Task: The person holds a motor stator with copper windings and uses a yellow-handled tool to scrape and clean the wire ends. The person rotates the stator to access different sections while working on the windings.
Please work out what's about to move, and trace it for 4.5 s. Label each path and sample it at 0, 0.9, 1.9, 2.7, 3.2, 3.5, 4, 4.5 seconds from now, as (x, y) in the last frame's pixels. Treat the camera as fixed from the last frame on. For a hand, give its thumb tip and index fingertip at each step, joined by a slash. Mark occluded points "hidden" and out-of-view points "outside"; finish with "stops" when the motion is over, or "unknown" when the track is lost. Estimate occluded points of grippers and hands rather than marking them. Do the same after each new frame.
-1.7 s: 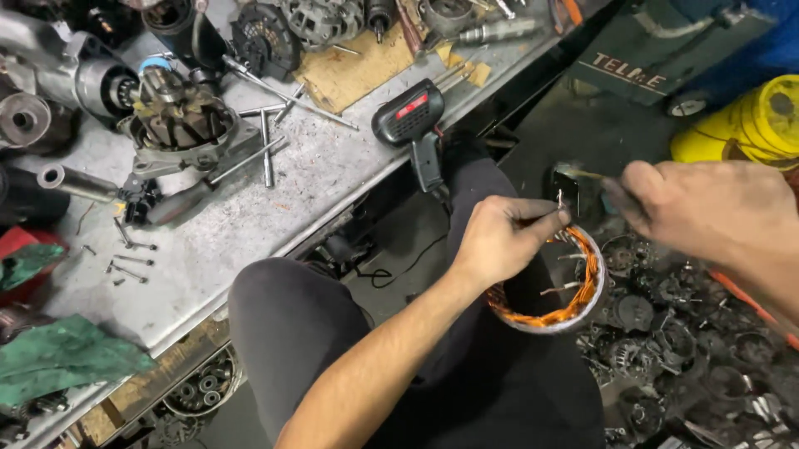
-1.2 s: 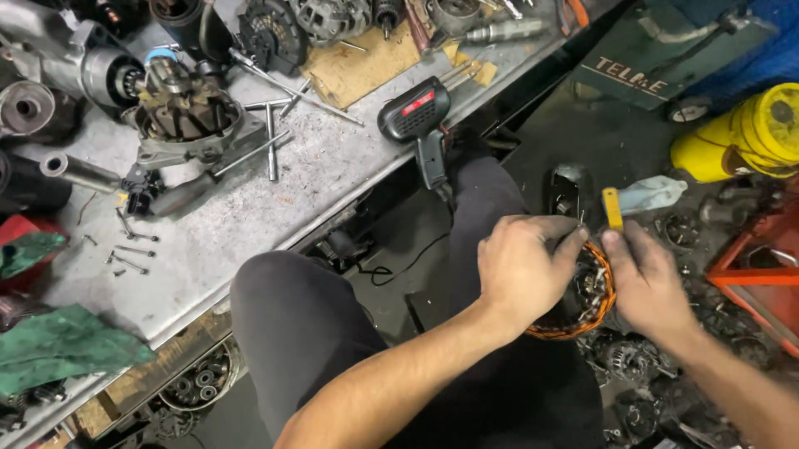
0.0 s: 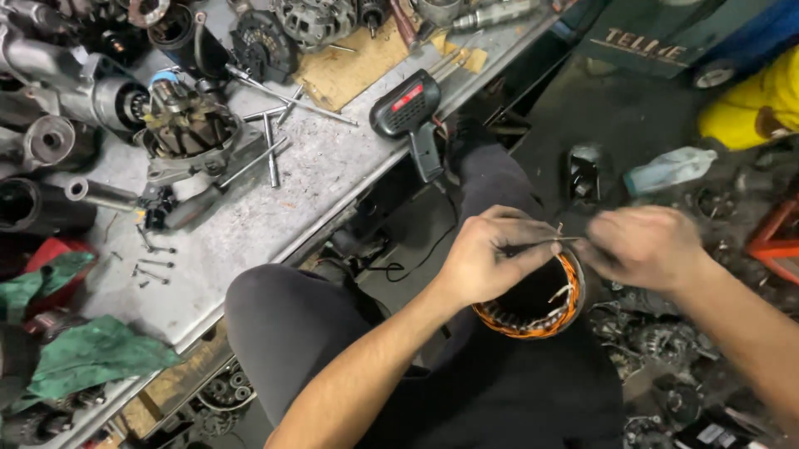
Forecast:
motor stator with copper windings: (529, 292) (514, 285) (521, 261) (529, 265) (553, 288) (553, 285) (531, 292) (544, 286)
yellow scraping blade: (568, 239) (570, 225) (638, 258) (631, 260) (622, 294) (654, 269) (591, 280) (607, 279)
left hand: (549, 254)/(552, 239) (529, 249)/(532, 235) (513, 215)/(512, 199) (598, 276)/(579, 280) (621, 314)/(611, 290) (619, 313)/(607, 295) (611, 303)/(582, 276) (612, 305)/(595, 278)
right hand: (585, 234)/(608, 238) (563, 252)/(565, 237) (558, 295)/(599, 310) (650, 295)/(664, 299) (642, 320)/(665, 333) (663, 302)/(690, 320) (608, 308)/(619, 308) (626, 308)/(634, 297)

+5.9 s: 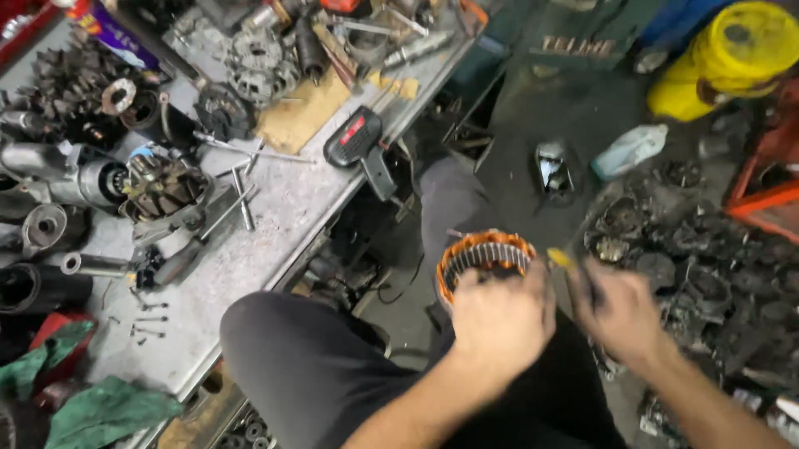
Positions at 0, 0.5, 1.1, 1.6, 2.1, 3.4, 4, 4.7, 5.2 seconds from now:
motor stator with copper windings: (486, 264) (441, 243) (456, 252) (433, 273) (443, 266) (421, 273) (415, 281) (409, 280) (394, 284)
yellow scraping blade: (564, 262) hidden hidden (458, 197) (451, 214) (421, 223) (412, 216) (473, 187) (483, 259)
left hand: (540, 285)/(529, 264) (477, 233)/(466, 242) (449, 217)/(448, 246) (446, 257)/(434, 249) (447, 241)/(431, 238) (402, 247)/(403, 241) (402, 256)/(401, 254) (398, 251)/(399, 234) (390, 272)/(377, 275)

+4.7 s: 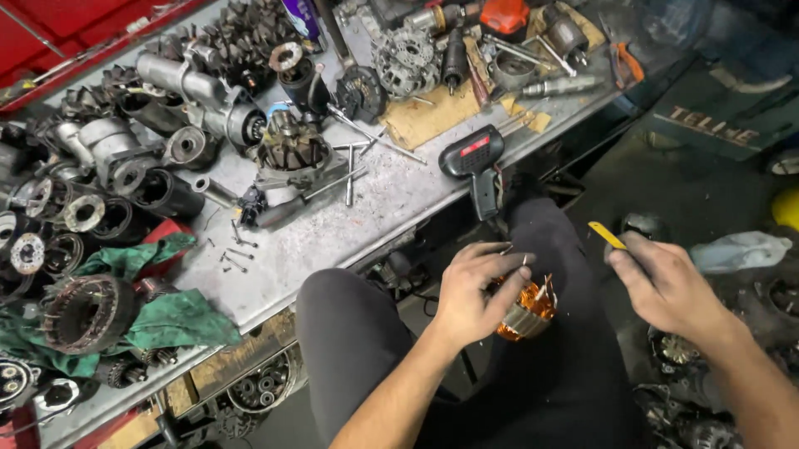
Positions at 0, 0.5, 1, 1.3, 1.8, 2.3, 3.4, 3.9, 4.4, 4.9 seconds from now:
motor stator with copper windings: (524, 308) (503, 305) (520, 350) (494, 375) (523, 360) (578, 311) (586, 279) (589, 277) stops
yellow scraping blade: (608, 237) (591, 312) (556, 284) (607, 351) (616, 321) (662, 322) (661, 245) (664, 242) (658, 233) (660, 233)
left hand: (522, 276)/(528, 260) (503, 292)/(488, 290) (467, 297)/(464, 304) (441, 296)/(453, 320) (437, 260)/(472, 308) (529, 284)/(542, 293) (538, 232)/(538, 226) (540, 239)/(553, 235) (541, 230)/(558, 225) (559, 253)/(565, 244)
right hand: (618, 260)/(614, 255) (601, 334)/(590, 323) (598, 330)/(568, 305) (587, 396)/(564, 331) (600, 372)/(602, 333) (626, 339)/(640, 312) (623, 302)/(636, 251) (637, 303)/(640, 252) (647, 286)/(635, 244) (653, 287)/(634, 247)

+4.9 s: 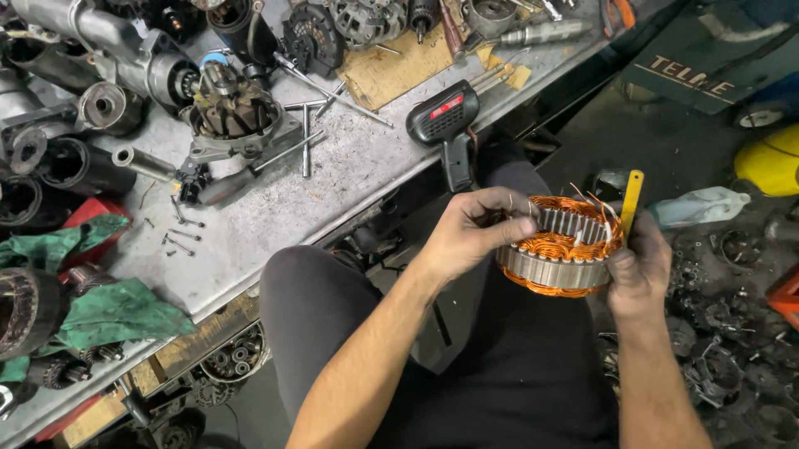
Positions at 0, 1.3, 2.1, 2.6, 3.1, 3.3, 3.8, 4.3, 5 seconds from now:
motor stator with copper windings: (559, 246) (582, 229) (606, 245) (607, 241) (612, 248) (604, 253) (597, 250) (602, 246) (585, 241)
yellow scraping blade: (630, 202) hidden (679, 190) (642, 216) (648, 214) (627, 227) (628, 184) (625, 192) (688, 199)
left hand: (530, 225)/(535, 215) (621, 235)/(616, 210) (631, 244)/(630, 228) (629, 254)/(628, 238) (624, 249)/(625, 235) (615, 246)/(618, 236) (598, 236)/(599, 234) (608, 243)/(609, 232) (653, 254)/(638, 245)
right hand: (621, 260)/(602, 216) (672, 238)/(660, 220) (729, 215)/(747, 229) (697, 234)/(695, 216) (668, 224)/(703, 234) (664, 229)/(691, 232) (665, 190)/(700, 203) (661, 229)/(675, 217) (719, 225)/(757, 233)

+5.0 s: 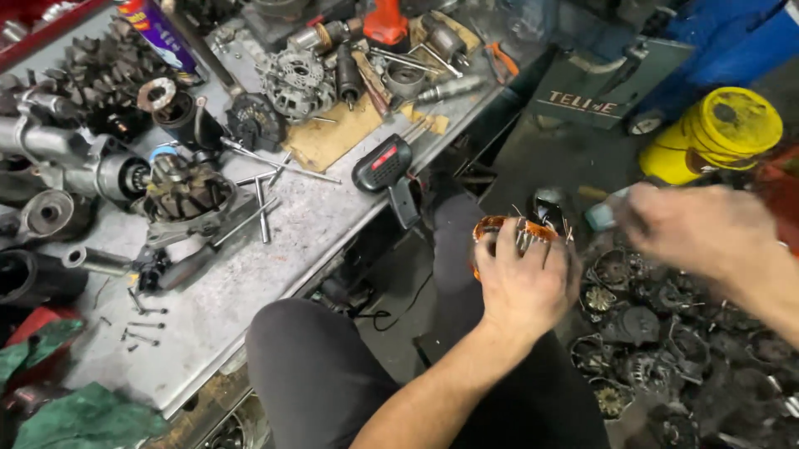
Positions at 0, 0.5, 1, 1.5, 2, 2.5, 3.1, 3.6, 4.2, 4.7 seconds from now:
motor stator with copper windings: (517, 246) (529, 237) (531, 239) (515, 253) (476, 248) (492, 245) (499, 254) (516, 262) (533, 262) (523, 253)
yellow scraping blade: (595, 195) (608, 187) (612, 179) (566, 217) (537, 243) (507, 269) (524, 281) (535, 255) (547, 224) (559, 202)
left hand: (572, 245)/(559, 240) (578, 246)/(564, 240) (555, 241)/(545, 236) (513, 235)/(499, 244) (447, 229)/(450, 197) (450, 215)/(452, 193) (479, 233)/(485, 220) (508, 238)/(497, 214) (531, 240)/(529, 237) (527, 241)/(518, 247)
right hand: (624, 211)/(654, 211) (629, 224)/(656, 222) (633, 192)/(669, 207) (559, 248)/(573, 222) (482, 280)/(505, 227) (482, 279)/(510, 225) (495, 280)/(524, 236) (502, 286)/(531, 238) (582, 227)/(586, 214) (587, 201)/(627, 210)

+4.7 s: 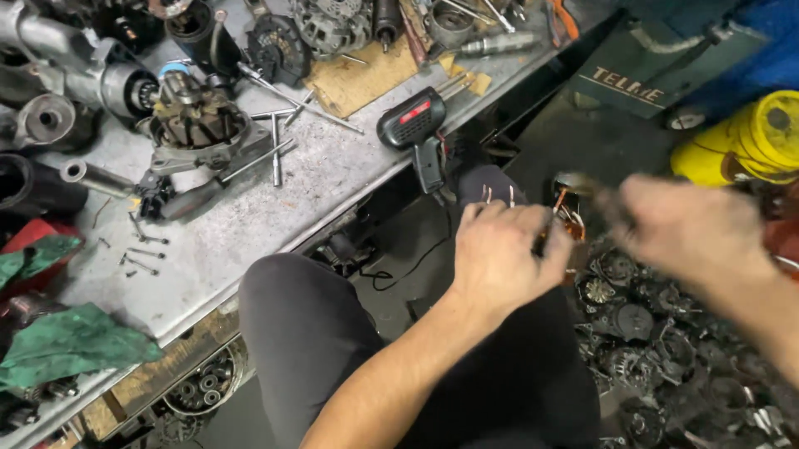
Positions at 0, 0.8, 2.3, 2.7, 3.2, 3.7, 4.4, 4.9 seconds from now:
motor stator with copper windings: (547, 239) (533, 242) (538, 241) (541, 257) (542, 259) (542, 251) (539, 260) (527, 246)
yellow scraping blade: (587, 190) hidden (633, 201) hidden hidden hidden hidden hidden
left hand: (553, 227)/(542, 232) (548, 236)/(537, 240) (588, 244)/(570, 251) (605, 263)/(586, 267) (604, 269)/(590, 267) (603, 259)/(586, 260) (540, 247)/(540, 242) (518, 226)/(522, 223)
right hand: (618, 192)/(660, 208) (608, 217)/(643, 216) (649, 219)/(686, 239) (661, 242)/(706, 266) (670, 262)/(706, 261) (670, 263)/(696, 261) (618, 231)/(635, 227) (571, 195)/(596, 200)

